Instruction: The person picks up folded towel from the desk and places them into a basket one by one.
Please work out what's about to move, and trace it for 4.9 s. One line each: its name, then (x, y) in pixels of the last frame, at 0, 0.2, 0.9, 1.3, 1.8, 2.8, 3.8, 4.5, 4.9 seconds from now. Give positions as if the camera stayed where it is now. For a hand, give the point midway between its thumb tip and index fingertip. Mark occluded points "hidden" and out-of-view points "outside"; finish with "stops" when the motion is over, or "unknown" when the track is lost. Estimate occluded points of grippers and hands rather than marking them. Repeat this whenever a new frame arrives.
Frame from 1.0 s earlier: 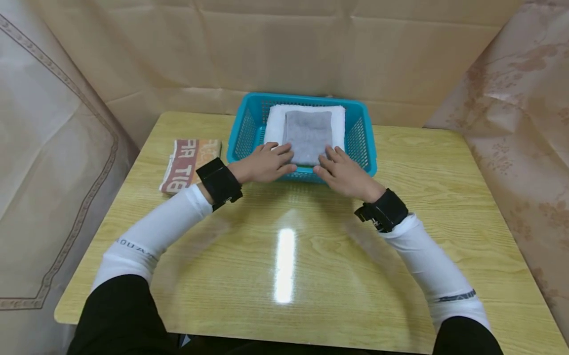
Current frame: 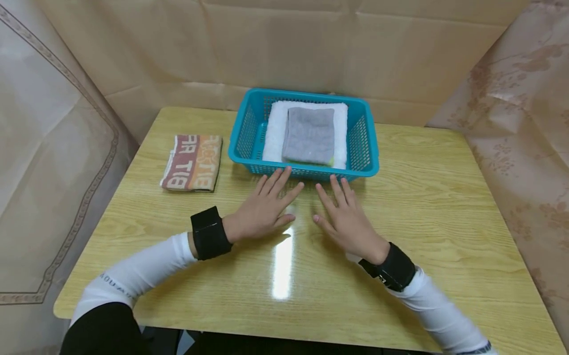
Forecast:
folded mauve and orange lettered towel: (193, 163) (193, 163) (193, 163) (193, 163) (193, 163) (195, 161) (193, 170) (192, 181) (195, 190)
left hand: (298, 199) (294, 211) (265, 204) (244, 194) (216, 167) (200, 156) (198, 164) (196, 175) (192, 182)

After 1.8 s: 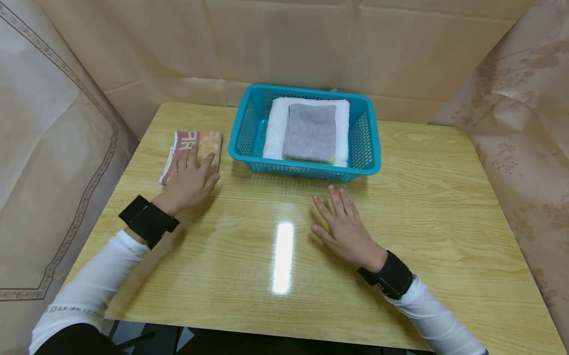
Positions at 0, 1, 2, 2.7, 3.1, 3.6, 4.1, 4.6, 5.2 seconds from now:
folded mauve and orange lettered towel: (193, 158) (195, 159) (193, 167) (192, 179) (195, 188) (200, 198) (208, 202) (226, 207) (245, 209)
left hand: (216, 164) (200, 153) (198, 161) (195, 172) (192, 180) (200, 187) (212, 191) (230, 197) (249, 200)

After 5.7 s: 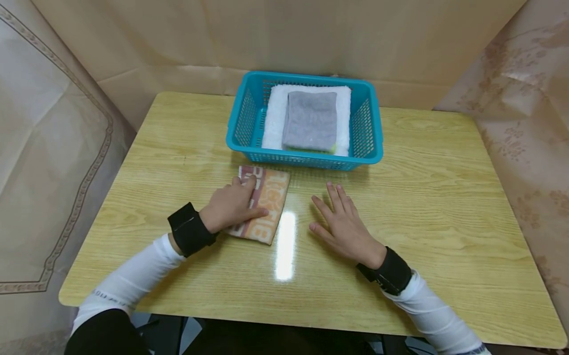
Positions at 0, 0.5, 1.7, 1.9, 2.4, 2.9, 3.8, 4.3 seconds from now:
folded mauve and orange lettered towel: (258, 204) (270, 209) (287, 222) (290, 224) stops
left hand: (262, 196) (270, 199) (277, 209) (283, 214) (284, 213) (277, 205) (289, 220) (290, 217)

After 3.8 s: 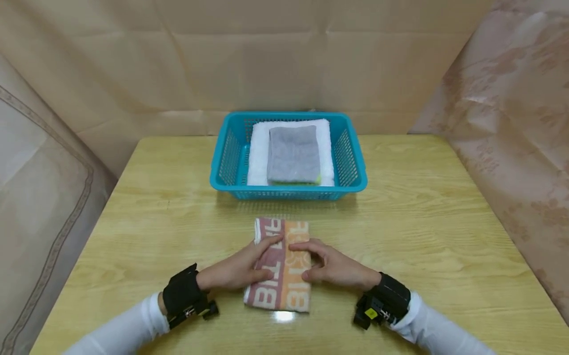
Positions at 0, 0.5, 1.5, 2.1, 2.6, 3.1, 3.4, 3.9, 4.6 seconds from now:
folded mauve and orange lettered towel: (279, 264) (281, 262) (283, 260) (286, 251) (289, 240) (291, 221) (290, 213) (289, 193) (290, 167)
left hand: (280, 253) (281, 250) (280, 249) (282, 241) (284, 230) (285, 213) (283, 205) (282, 186) (283, 167)
right hand: (295, 261) (293, 258) (296, 254) (300, 248) (303, 236) (307, 217) (305, 208) (306, 190) (308, 168)

